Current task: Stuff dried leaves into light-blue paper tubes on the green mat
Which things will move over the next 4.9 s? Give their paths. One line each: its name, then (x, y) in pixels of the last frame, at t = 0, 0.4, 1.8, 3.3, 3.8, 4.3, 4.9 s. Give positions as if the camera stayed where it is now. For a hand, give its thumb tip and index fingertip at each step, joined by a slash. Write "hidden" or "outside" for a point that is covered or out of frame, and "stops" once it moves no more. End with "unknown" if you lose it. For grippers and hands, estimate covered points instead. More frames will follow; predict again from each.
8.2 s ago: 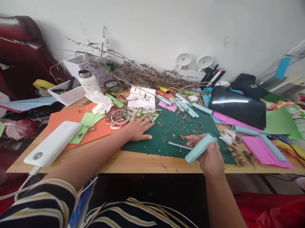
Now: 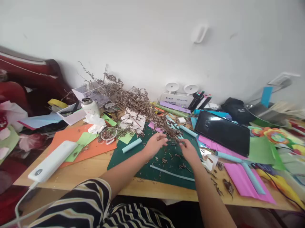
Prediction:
dried leafy branch: (136, 104) (133, 107) (135, 110) hidden (141, 70) (142, 86) (169, 70)
dried leafy branch: hidden hidden hidden (163, 116) (187, 120) (215, 124) (223, 132)
left hand: (167, 140)/(167, 138) (166, 140)/(162, 138) (181, 160)/(178, 161) unknown
right hand: (181, 143)/(180, 141) (175, 154)/(173, 153) (181, 159)/(177, 153) (213, 146)/(212, 148) unknown

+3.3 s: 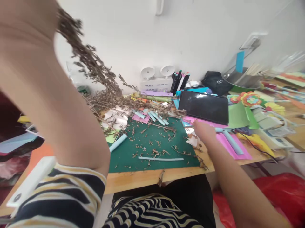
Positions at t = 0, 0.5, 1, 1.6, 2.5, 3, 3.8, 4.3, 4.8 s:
thin light-blue paper stick: (161, 159) (161, 159) (161, 159) (161, 159) (164, 156) (152, 127) (145, 129) stops
dried leafy branch: hidden (103, 60) (86, 73) (129, 56) (220, 79) (208, 110) (164, 94) (158, 103) (157, 105)
dried leafy branch: (143, 106) (166, 105) (194, 103) (188, 108) stops

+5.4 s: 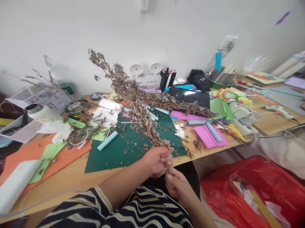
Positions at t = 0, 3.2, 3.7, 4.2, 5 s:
dried leafy branch: (133, 101) (151, 137) (163, 132) (161, 125) (158, 113)
left hand: (172, 152)/(165, 152) (141, 121)/(140, 128) (142, 127)/(149, 129) (148, 149)/(150, 151) (184, 135)/(185, 137)

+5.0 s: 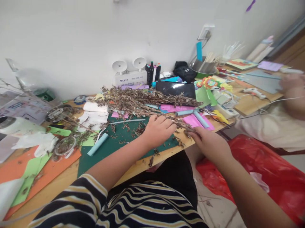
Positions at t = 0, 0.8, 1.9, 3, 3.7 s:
dried leafy branch: (145, 109) (139, 108) (142, 111) (145, 115) (145, 118)
left hand: (172, 127)/(173, 129) (178, 131)/(174, 128) (182, 142)/(175, 143) (159, 125)/(162, 117) (184, 152)/(180, 146)
right hand: (190, 133)/(193, 136) (186, 134)/(184, 132) (197, 142)/(198, 146) (198, 147)/(198, 150) (203, 157)/(204, 163)

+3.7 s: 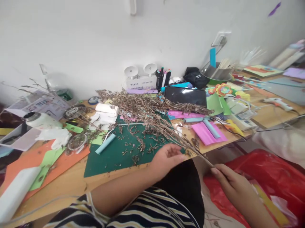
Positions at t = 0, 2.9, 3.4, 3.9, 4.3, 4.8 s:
dried leafy branch: (152, 122) hidden hidden (175, 105) (153, 104) (151, 114)
left hand: (191, 162)/(186, 154) (133, 124)/(132, 129) (139, 132)/(141, 125) (144, 138)/(146, 132) (167, 133)/(166, 134) (157, 125)/(154, 129)

